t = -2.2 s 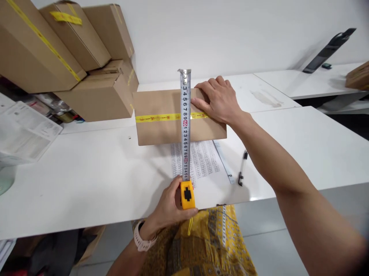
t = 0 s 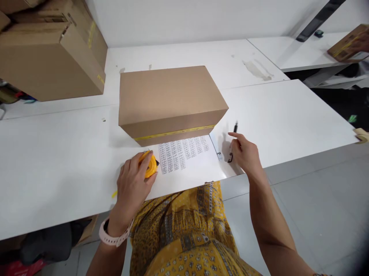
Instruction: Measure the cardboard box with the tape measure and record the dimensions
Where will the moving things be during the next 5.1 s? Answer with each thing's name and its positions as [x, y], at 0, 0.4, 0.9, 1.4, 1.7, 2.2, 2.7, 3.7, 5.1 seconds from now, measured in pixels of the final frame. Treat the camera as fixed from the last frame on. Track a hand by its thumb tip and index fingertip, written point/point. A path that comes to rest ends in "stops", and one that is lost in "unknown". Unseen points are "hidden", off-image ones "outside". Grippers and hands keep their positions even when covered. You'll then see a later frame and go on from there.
black and clear pen: [234, 140] [269, 175] [231, 146] [234, 150] [233, 151] [232, 150] [233, 150] [235, 149] [236, 148]
left hand: [151, 168]/[152, 152] [207, 192]/[206, 168] [205, 180]/[208, 165] stops
right hand: [234, 142]/[228, 136] [254, 165]/[257, 167] [208, 147]/[209, 150] [207, 150]/[213, 154] [206, 151]/[212, 155] [206, 151]/[211, 156] [207, 150]/[213, 155] stops

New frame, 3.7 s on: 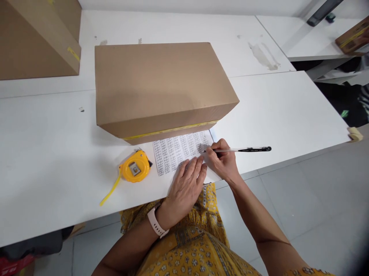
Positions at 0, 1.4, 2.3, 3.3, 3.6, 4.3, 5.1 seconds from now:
yellow tape measure: [135, 167] [135, 167] [135, 167] [165, 199] [171, 202] outside [26, 76]
black and clear pen: [238, 150] [238, 149] [239, 149] [230, 149] stops
left hand: [201, 180]/[205, 164] [201, 179]/[205, 164] [200, 179]/[205, 165] [174, 207]/[169, 176] [184, 216]/[182, 179] outside/[19, 73] [27, 51]/[67, 70]
right hand: [207, 148]/[213, 154] [208, 147]/[214, 153] [209, 146]/[215, 153] [204, 170]/[194, 175] [192, 182]/[194, 188] [223, 56]/[226, 75] [201, 69]/[207, 84]

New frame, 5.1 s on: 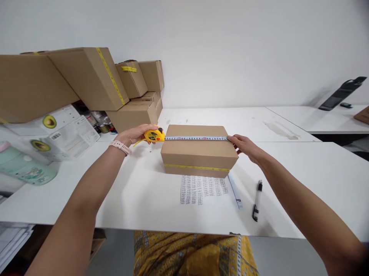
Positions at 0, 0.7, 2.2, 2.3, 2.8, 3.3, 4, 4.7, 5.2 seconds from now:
yellow tape measure: [155, 136] [209, 226] [154, 154] [160, 162] [200, 204] [205, 208] [198, 218] [203, 236] [212, 240]
cardboard box with yellow tape: [198, 150] [198, 150] [198, 144] [198, 140] [198, 135] [198, 135] [196, 141] [195, 145] [195, 145]
left hand: [160, 129]/[163, 134] [212, 234]/[213, 196] [161, 157]/[156, 145] [173, 169]/[165, 150] [211, 217]/[205, 192] [217, 226]/[209, 196] [207, 238]/[199, 200] [209, 257]/[206, 213] [216, 275]/[202, 207]
right hand: [225, 137]/[230, 144] [208, 122]/[212, 127] [229, 123]/[229, 128] [227, 118]/[227, 123] [226, 116]/[218, 114] [217, 119]/[207, 113] [214, 130]/[217, 119] [281, 143]/[251, 130] [265, 203]/[262, 192]

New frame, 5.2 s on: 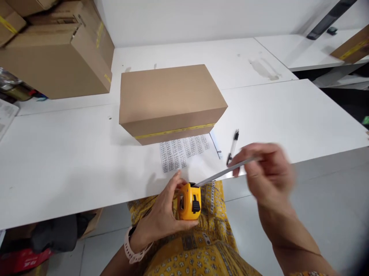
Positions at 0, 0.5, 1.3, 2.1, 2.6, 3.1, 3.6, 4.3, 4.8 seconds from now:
yellow tape measure: [190, 202] [140, 121] [139, 97] stops
black and clear pen: [233, 147] [232, 148] [247, 158] [241, 147] stops
left hand: [195, 218]/[179, 171] [157, 147]/[124, 95] [210, 188]/[207, 162] [203, 171]/[208, 164] stops
right hand: [245, 161]/[245, 150] [228, 144]/[236, 141] [254, 145]/[228, 144] [209, 146]/[215, 152] [210, 146]/[217, 152] stops

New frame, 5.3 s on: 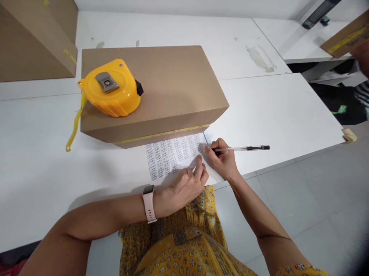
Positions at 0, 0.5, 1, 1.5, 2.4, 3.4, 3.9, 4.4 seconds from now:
yellow tape measure: [112, 89] [112, 89] [112, 89] [112, 89] [112, 89] [179, 197] outside outside
black and clear pen: [238, 149] [239, 148] [240, 148] [240, 148] [233, 145] [232, 155] stops
left hand: [197, 176]/[201, 166] [197, 176]/[201, 166] [196, 176]/[200, 166] [197, 176]/[201, 166] [199, 185]/[202, 166] [200, 233]/[189, 179] unknown
right hand: [205, 147]/[213, 153] [207, 146]/[214, 152] [208, 145]/[215, 152] [208, 145]/[215, 153] [236, 136]/[228, 130] [230, 199]/[199, 197] [256, 39]/[252, 65] [200, 68]/[205, 81]

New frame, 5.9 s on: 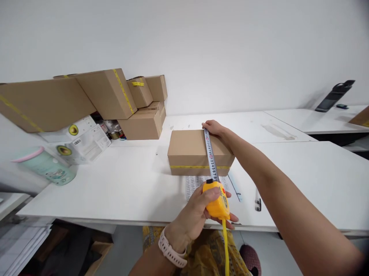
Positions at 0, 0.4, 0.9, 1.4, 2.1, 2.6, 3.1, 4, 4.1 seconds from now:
yellow tape measure: [216, 199] [222, 210] [162, 181] [156, 155] [209, 224] [213, 225] [208, 227] [200, 229] [209, 256]
cardboard box with yellow tape: [200, 153] [200, 153] [200, 153] [198, 144] [199, 144] [200, 143] [198, 144] [202, 150] [202, 150]
left hand: [222, 190]/[224, 191] [227, 194]/[227, 196] [173, 183]/[165, 171] [165, 154]/[163, 146] [221, 237]/[216, 209] [224, 237]/[217, 213] unknown
right hand: [201, 126]/[206, 130] [199, 130]/[208, 134] [242, 138]/[235, 138] [221, 122]/[224, 130] [218, 122]/[213, 123] [217, 124]/[208, 124] [210, 129]/[211, 127] [241, 140]/[227, 140] [279, 136]/[255, 131]

